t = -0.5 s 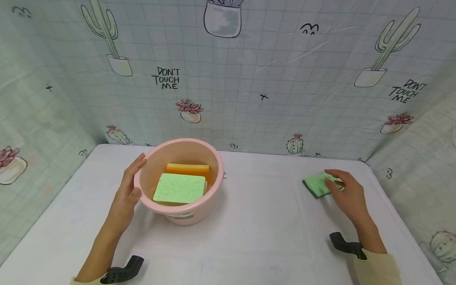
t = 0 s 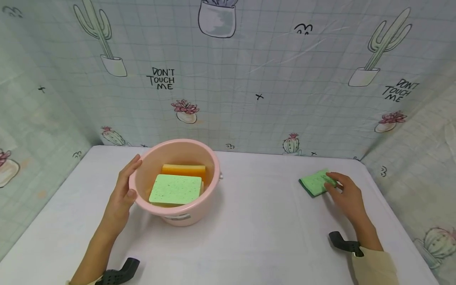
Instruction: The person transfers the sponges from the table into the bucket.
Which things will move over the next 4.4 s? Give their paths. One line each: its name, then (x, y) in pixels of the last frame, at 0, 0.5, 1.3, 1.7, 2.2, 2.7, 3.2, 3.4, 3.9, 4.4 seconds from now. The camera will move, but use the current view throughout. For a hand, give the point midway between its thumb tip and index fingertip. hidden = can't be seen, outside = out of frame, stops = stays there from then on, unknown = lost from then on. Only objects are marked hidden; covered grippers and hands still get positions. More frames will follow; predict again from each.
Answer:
green sponge with dark scouring side: (318, 183) (318, 183) (311, 183) (308, 182) (306, 180) (306, 180) (304, 175) (302, 175) (293, 172) (277, 164)
right hand: (327, 179) (328, 180) (322, 182) (316, 187) (316, 189) (316, 187) (313, 182) (310, 182) (304, 181) (287, 174)

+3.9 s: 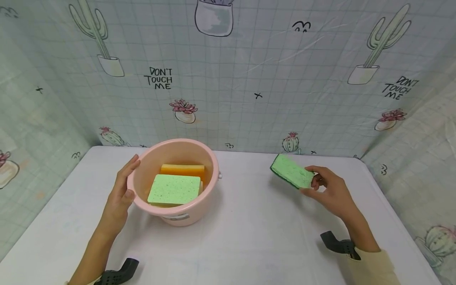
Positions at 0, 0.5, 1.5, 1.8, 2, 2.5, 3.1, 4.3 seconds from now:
green sponge with dark scouring side: (292, 172) (276, 163) (235, 157) (220, 159) (208, 159) (179, 169) (166, 180) (168, 184)
right hand: (303, 180) (286, 173) (248, 165) (234, 165) (222, 165) (193, 172) (177, 181) (228, 185)

